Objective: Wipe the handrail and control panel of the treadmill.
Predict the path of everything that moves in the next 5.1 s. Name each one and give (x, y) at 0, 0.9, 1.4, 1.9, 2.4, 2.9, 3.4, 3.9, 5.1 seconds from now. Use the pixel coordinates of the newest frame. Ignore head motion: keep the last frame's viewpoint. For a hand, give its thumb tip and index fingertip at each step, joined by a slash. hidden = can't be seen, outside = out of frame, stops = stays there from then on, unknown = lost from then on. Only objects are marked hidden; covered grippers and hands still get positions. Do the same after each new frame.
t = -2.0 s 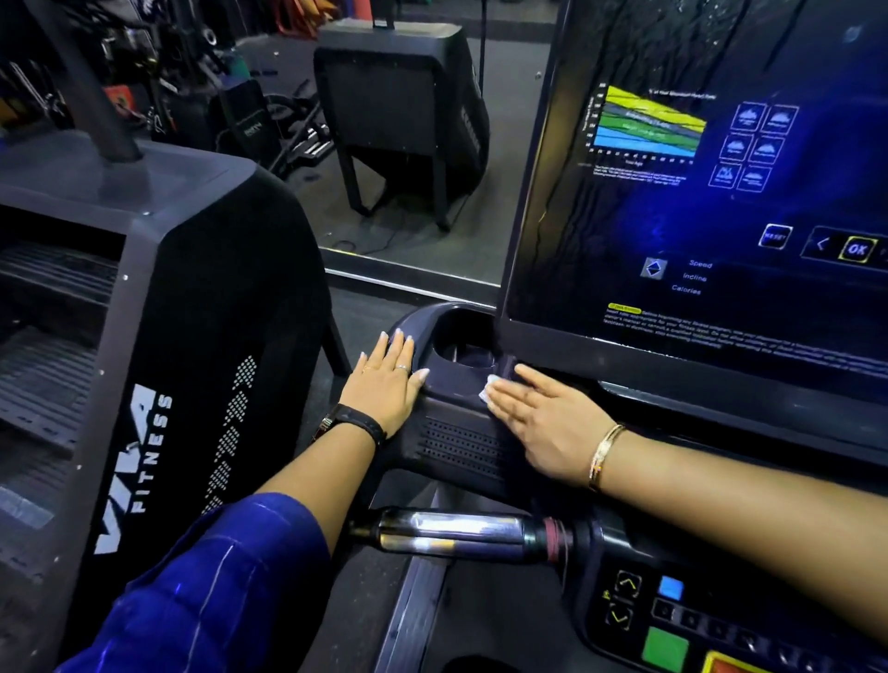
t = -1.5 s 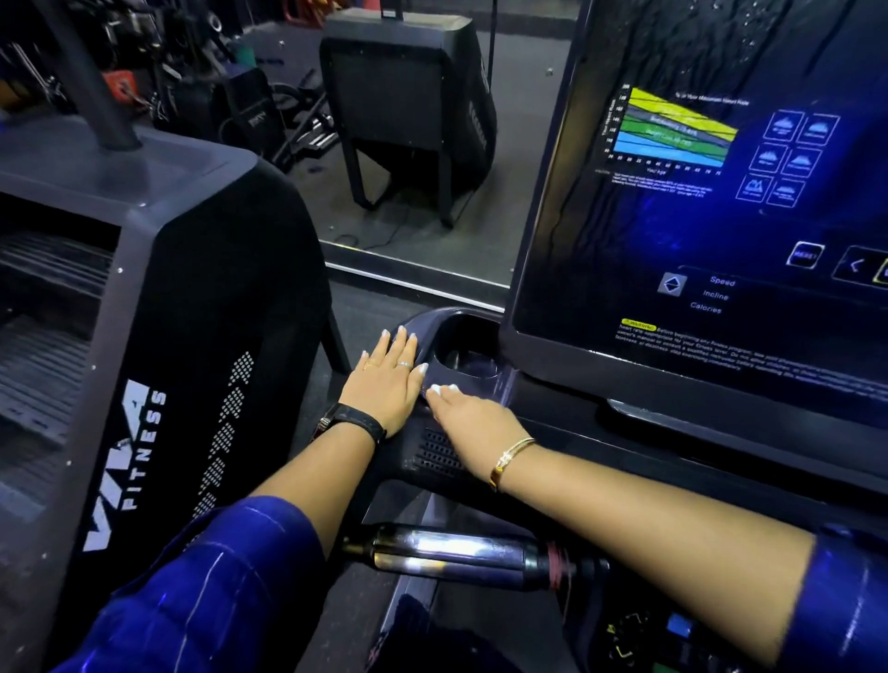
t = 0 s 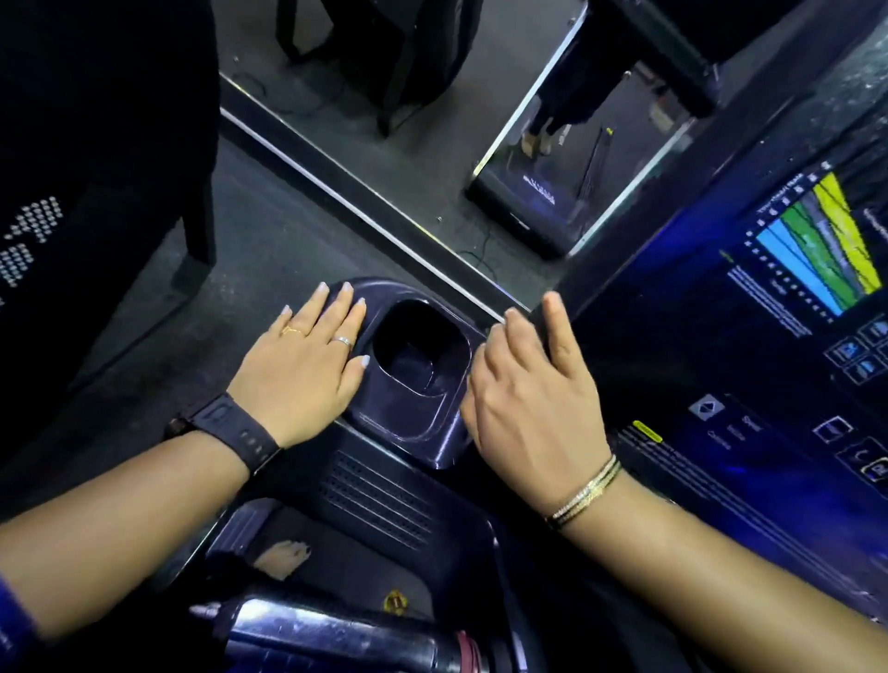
small white folded wipe: hidden (570, 250) (627, 193) (676, 122) outside outside outside outside outside
left hand: (363, 351)/(354, 294) (520, 347)/(531, 308) (542, 331)/(550, 284) (570, 307)/(575, 253) (602, 275)/(605, 222) (658, 239)/(656, 169) (800, 107)/(797, 17) outside outside
right hand: (492, 361)/(520, 355) (560, 303)/(570, 277) (625, 253)/(624, 225) (692, 183)/(677, 162) (785, 89)/(749, 67) (847, 82)/outside outside outside outside

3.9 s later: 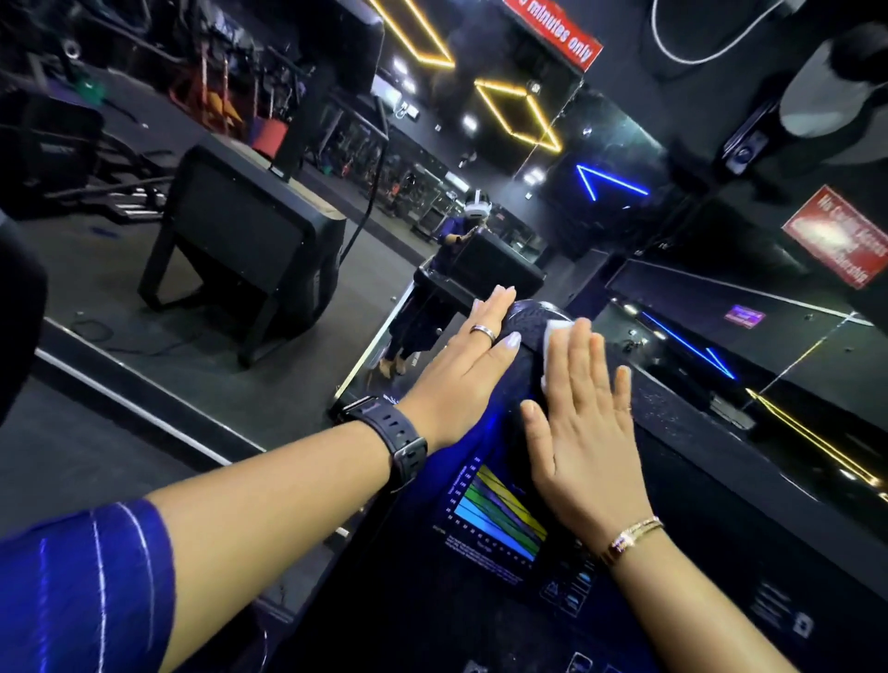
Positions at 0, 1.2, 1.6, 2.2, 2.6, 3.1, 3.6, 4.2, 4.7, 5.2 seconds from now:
small white folded wipe: (555, 337) (689, 401) (747, 448) (845, 522) outside (838, 568) (876, 604) (875, 586) (842, 566) (781, 569)
left hand: (513, 336)/(506, 287) (616, 395)/(617, 339) (661, 427)/(660, 371) (728, 516)/(738, 438) (731, 523)/(748, 444) (728, 522)/(747, 442) (729, 525)/(750, 444) stops
right hand: (531, 400)/(558, 330) (665, 451)/(705, 377) (711, 493)/(758, 436) (816, 565)/(866, 509) (853, 593)/outside (831, 610)/(841, 567) (867, 640)/(874, 602) (865, 623)/(868, 577) (829, 610)/(816, 555) (790, 607)/(766, 554)

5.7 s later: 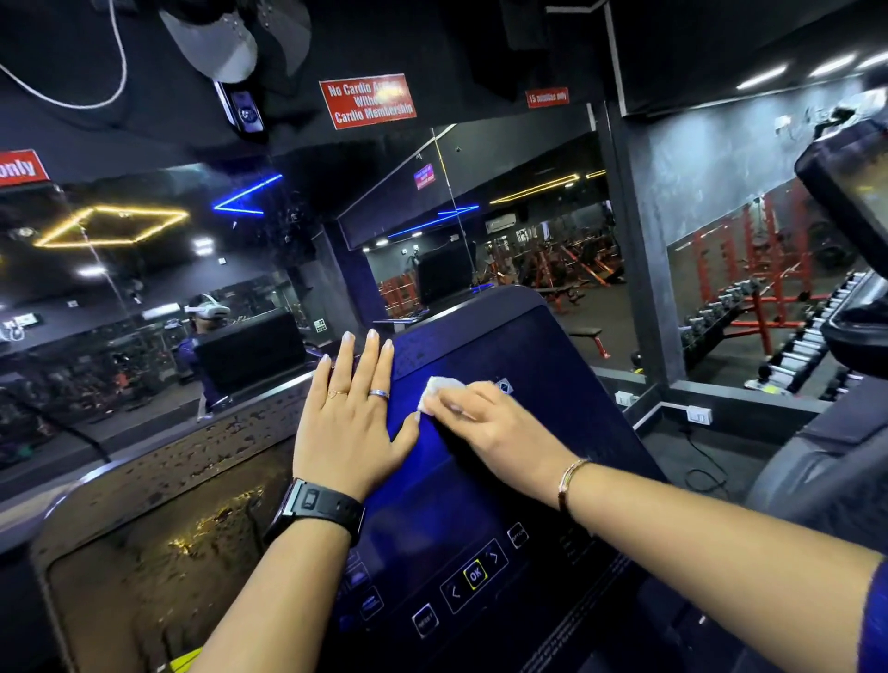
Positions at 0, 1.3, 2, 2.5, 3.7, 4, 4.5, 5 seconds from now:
small white folded wipe: (438, 393) (395, 384) (284, 443) (212, 515) (54, 554) (130, 586) (207, 637) (306, 483)
left hand: (409, 410)/(377, 348) (236, 554)/(193, 489) (215, 626)/(147, 571) (215, 652)/(138, 600) outside outside outside/(83, 665) outside/(149, 608)
right hand: (458, 397)/(434, 387) (402, 398)/(391, 387) (309, 516)/(293, 433) (259, 603)/(213, 519) (123, 615)/(75, 541) (212, 640)/(153, 580) (298, 672)/(216, 618) (353, 566)/(311, 489)

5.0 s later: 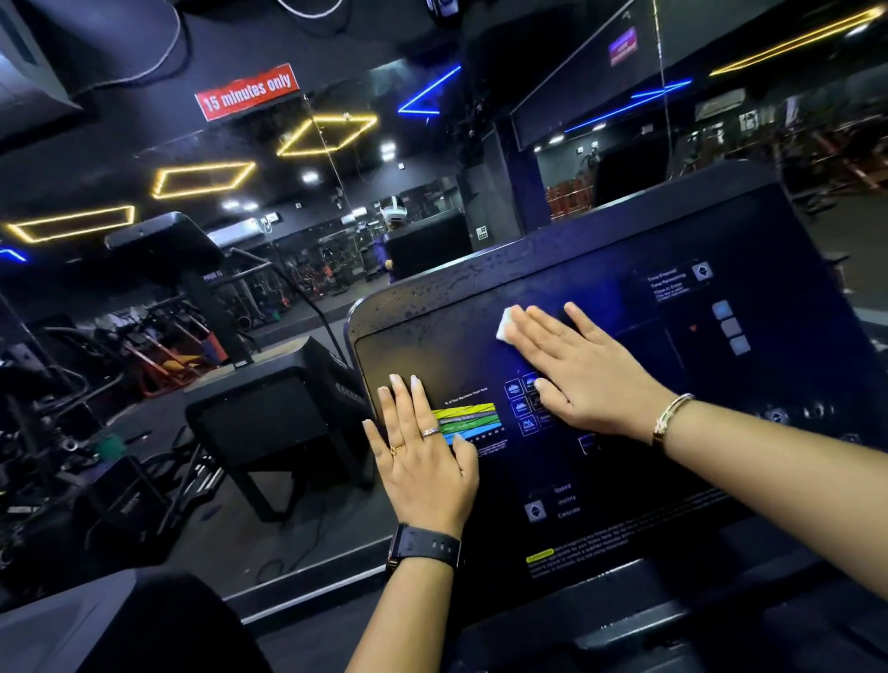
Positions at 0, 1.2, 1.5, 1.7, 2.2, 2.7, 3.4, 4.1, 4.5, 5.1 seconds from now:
small white folded wipe: (508, 325) (578, 356) (605, 341) (668, 294) (616, 315) (536, 316) (590, 327) (661, 249) (695, 265) (788, 242)
left hand: (450, 441)/(407, 382) (546, 385)/(515, 333) (543, 381)/(515, 331) (546, 384)/(517, 333) (547, 383)/(517, 332) (548, 388)/(515, 336) (548, 385)/(516, 334) (558, 379)/(537, 328) (610, 354)/(576, 307) (669, 343)/(630, 298)
right hand: (539, 392)/(511, 331) (636, 384)/(598, 331) (654, 394)/(614, 337) (679, 365)/(669, 298) (654, 359)/(633, 300) (575, 369)/(538, 314) (629, 370)/(613, 304) (673, 305)/(660, 249) (706, 336)/(688, 275) (794, 309)/(788, 242)

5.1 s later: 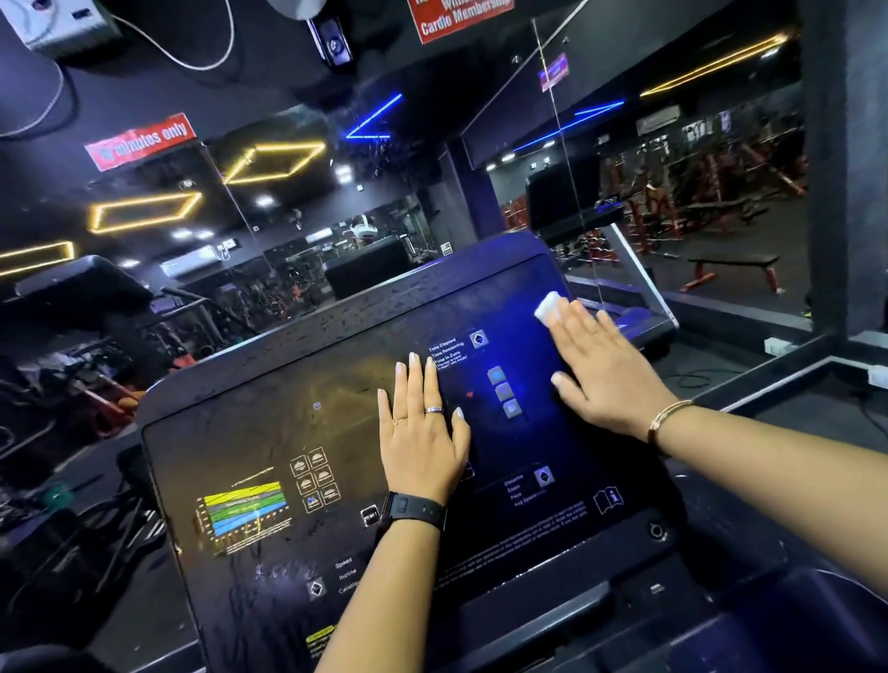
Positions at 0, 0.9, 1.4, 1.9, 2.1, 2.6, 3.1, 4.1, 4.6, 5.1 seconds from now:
small white folded wipe: (549, 308) (548, 348) (577, 377) (499, 413) (509, 354) (483, 379) (450, 400) (353, 490) (279, 549) (235, 552)
left hand: (452, 408)/(421, 364) (459, 416)/(432, 375) (469, 443)/(445, 403) (467, 452)/(443, 410) (466, 452)/(445, 409) (427, 471)/(404, 431) (380, 499)/(356, 458) (315, 551)/(289, 510) (282, 580)/(253, 537) (261, 609)/(218, 572)
right hand: (558, 370)/(551, 307) (579, 397)/(566, 344) (569, 443)/(580, 382) (533, 472)/(508, 411) (537, 417)/(526, 358) (491, 446)/(489, 388) (450, 488)/(445, 423) (370, 560)/(355, 492) (323, 604)/(290, 548) (281, 581)/(254, 532)

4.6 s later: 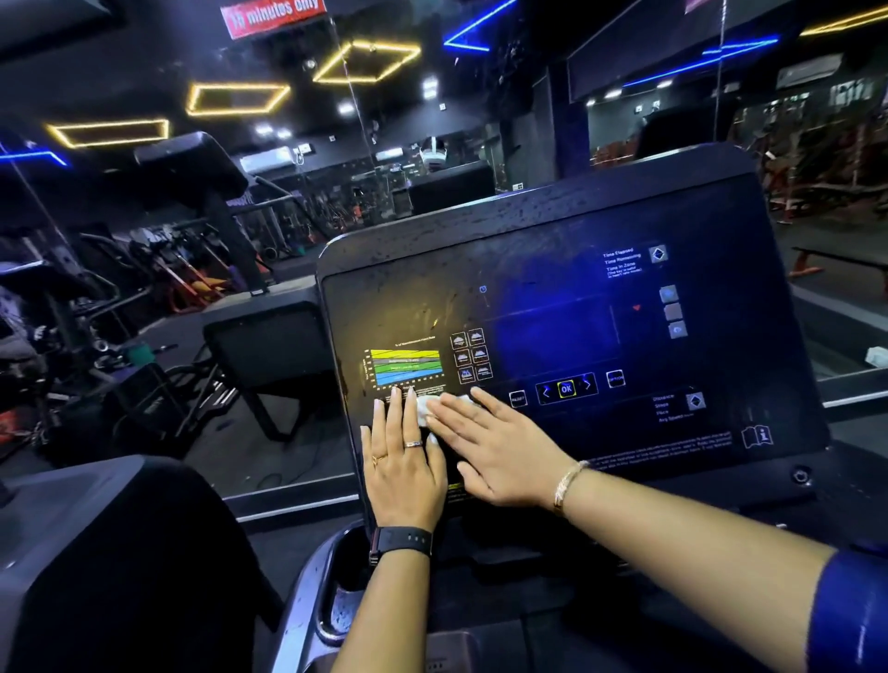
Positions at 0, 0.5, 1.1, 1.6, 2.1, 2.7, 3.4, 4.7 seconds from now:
small white folded wipe: (427, 409) (390, 403) (376, 402) (350, 374) (347, 416) (382, 503) (402, 450) (510, 450)
left hand: (426, 436)/(402, 396) (404, 455)/(370, 417) (399, 482)/(344, 444) (400, 506)/(338, 451) (380, 515)/(331, 461) (377, 503)/(337, 456) (393, 480)/(366, 438) (445, 459)/(413, 417)
right hand: (464, 462)/(436, 411) (429, 435)/(405, 392) (412, 460)/(389, 414) (389, 428)/(368, 378) (392, 479)/(370, 433) (437, 548)/(402, 499) (445, 496)/(418, 446) (517, 522)/(508, 454)

